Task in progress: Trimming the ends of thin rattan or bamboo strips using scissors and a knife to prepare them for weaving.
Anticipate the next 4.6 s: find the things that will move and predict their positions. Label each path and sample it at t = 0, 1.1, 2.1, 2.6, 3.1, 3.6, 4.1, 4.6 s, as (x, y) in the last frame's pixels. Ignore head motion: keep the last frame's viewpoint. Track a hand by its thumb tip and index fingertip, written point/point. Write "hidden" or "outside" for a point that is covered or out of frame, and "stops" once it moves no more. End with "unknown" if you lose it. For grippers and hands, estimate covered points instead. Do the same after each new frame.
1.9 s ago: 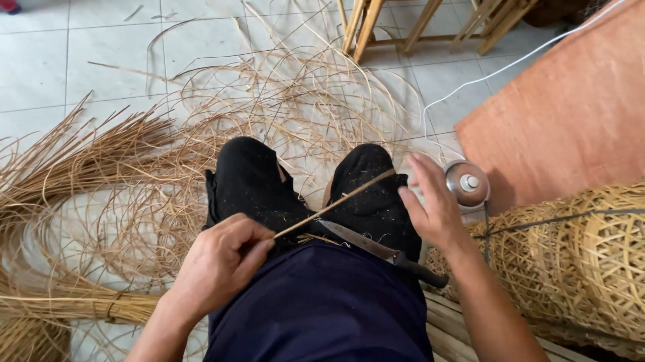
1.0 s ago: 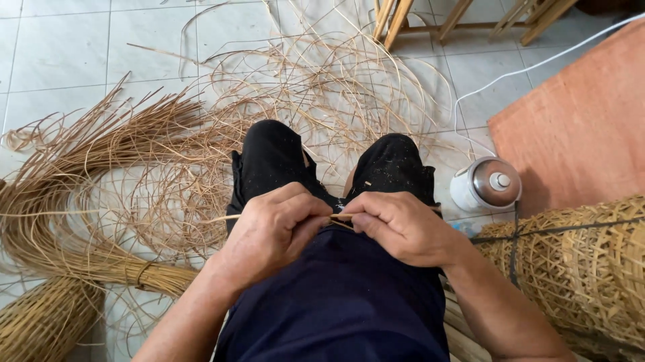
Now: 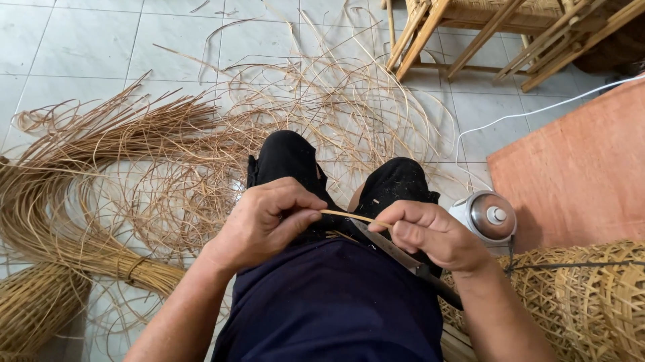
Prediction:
thin rattan strip: (343, 214) (359, 218) (366, 243) (355, 256) (354, 240) (362, 244) (365, 245) (363, 249)
left hand: (316, 215)/(320, 212) (327, 233)/(329, 233) (359, 247)/(359, 243) (350, 258)/(349, 249) (347, 249)/(348, 248) (361, 247)/(360, 247) (358, 250)/(360, 249) (352, 256)/(354, 258)
right hand: (400, 228)/(375, 233) (424, 202)/(420, 205) (381, 246)/(372, 259) (363, 259)/(359, 259) (357, 240)/(373, 230) (370, 238)/(360, 243) (371, 239)/(377, 255) (375, 247)/(378, 262)

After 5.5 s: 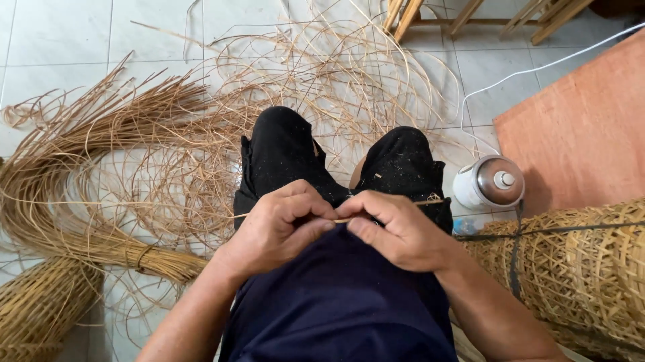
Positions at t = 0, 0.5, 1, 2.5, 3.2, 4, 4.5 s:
thin rattan strip: (341, 220) (341, 214) (340, 218) (361, 196) (340, 203) (338, 197) (355, 197)
left hand: (331, 226)/(333, 222) (330, 217)/(338, 207) (333, 227)/(339, 225) (357, 202)/(356, 193) (316, 177)/(316, 179) (290, 162)/(304, 168) (337, 201)/(330, 200)
right hand: (355, 219)/(337, 217) (354, 221)/(344, 220) (350, 232)/(342, 234) (367, 194)/(359, 217) (355, 206)/(351, 192) (374, 198)/(367, 208) (381, 197)/(379, 197)

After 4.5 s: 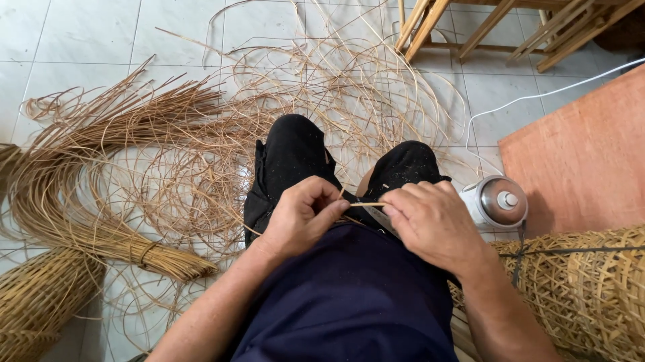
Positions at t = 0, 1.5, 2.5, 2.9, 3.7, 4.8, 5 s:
thin rattan strip: (363, 204) (378, 220) (370, 232) (363, 243) (357, 239) stops
left hand: (344, 208)/(338, 207) (375, 231)/(359, 227) (354, 218)/(352, 230) (334, 232)/(327, 245) (310, 211)/(311, 222) (335, 209)/(338, 222) (332, 205)/(336, 217)
right hand: (388, 206)/(386, 206) (372, 232)/(392, 241) (394, 227)/(414, 245) (406, 243)/(428, 259) (374, 236)/(382, 243) (391, 240)/(395, 250) (390, 241)/(396, 245)

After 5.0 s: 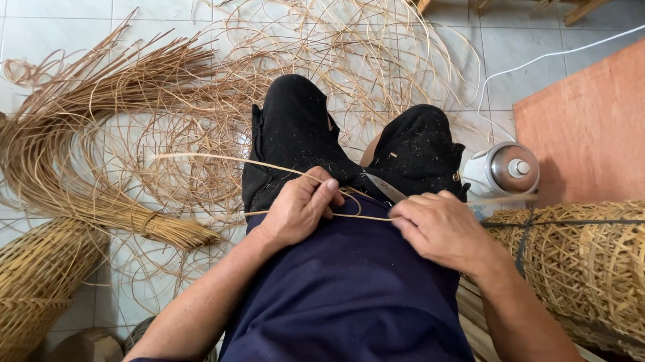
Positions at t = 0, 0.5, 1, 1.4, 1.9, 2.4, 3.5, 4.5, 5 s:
thin rattan strip: (361, 217) (381, 194) (373, 187) (361, 192) (358, 201) (369, 193) (383, 193) (384, 195) (363, 208)
left hand: (333, 182)/(338, 195) (378, 203)/(378, 195) (368, 192)/(368, 190) (351, 173)/(354, 177) (344, 172)/(348, 176) (369, 181)/(366, 185) (378, 193)/(378, 187) (374, 202)/(370, 199) (341, 178)/(342, 187)
right hand: (394, 220)/(400, 224) (383, 197)/(389, 201) (388, 198)/(375, 190) (378, 199)/(372, 195) (378, 215)/(369, 200) (376, 197)/(368, 202) (399, 196)/(387, 200) (386, 205)/(374, 207) (391, 212)/(385, 217)

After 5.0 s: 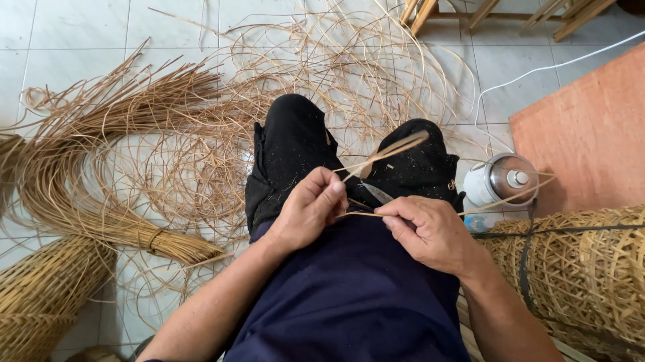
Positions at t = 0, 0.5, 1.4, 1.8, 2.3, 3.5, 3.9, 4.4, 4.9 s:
thin rattan strip: (361, 213) (354, 217) (355, 199) (374, 204) (368, 194) (359, 226) (358, 241) (326, 243) (332, 237)
left hand: (339, 185)/(340, 193) (330, 172)/(335, 181) (321, 147)/(330, 154) (366, 216)/(371, 201) (359, 178)/(365, 185) (365, 203)/(369, 198) (334, 232)/(342, 230) (277, 247)/(283, 247) (290, 241)/(296, 237)
right hand: (388, 216)/(381, 221) (377, 236)/(375, 228) (368, 196)/(365, 200) (386, 197)/(387, 210) (377, 194)/(377, 203) (369, 226)/(384, 239) (376, 240)/(391, 255) (383, 240)/(379, 252) (377, 236)/(367, 222)

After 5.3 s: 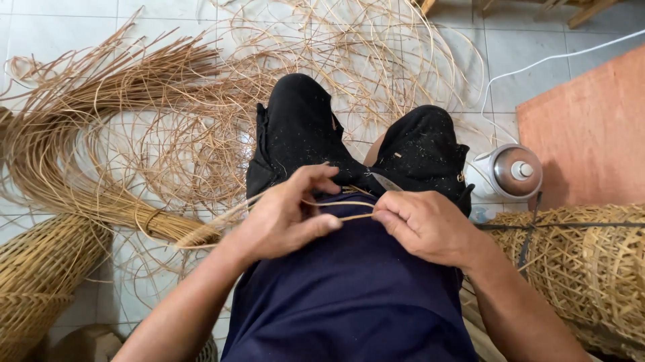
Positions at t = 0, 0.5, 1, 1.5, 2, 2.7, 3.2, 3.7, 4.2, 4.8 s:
thin rattan strip: (356, 216) (364, 202) (363, 226) (351, 224) (381, 213) (364, 199) (277, 82) (357, 134) (360, 135) (366, 149)
black-handled knife: (428, 216) (428, 216) (428, 216) (428, 216) (428, 216) (428, 216) (424, 213) outside (411, 190) (360, 187)
left hand: (336, 225)/(333, 169) (359, 208)/(365, 195) (345, 221)/(340, 227) (257, 172)/(281, 187) (359, 217)/(359, 225) (336, 210)/(337, 207) (256, 93)/(266, 82) (323, 162)/(323, 163) (331, 158)/(333, 156) (344, 171)/(343, 170)
right hand: (380, 213)/(384, 224) (373, 210)/(385, 221) (380, 219)/(396, 235) (413, 209)/(415, 222) (416, 199)/(412, 210) (487, 168)/(443, 166) (412, 218)/(415, 209) outside (390, 229)/(396, 176) (379, 216)/(357, 179)

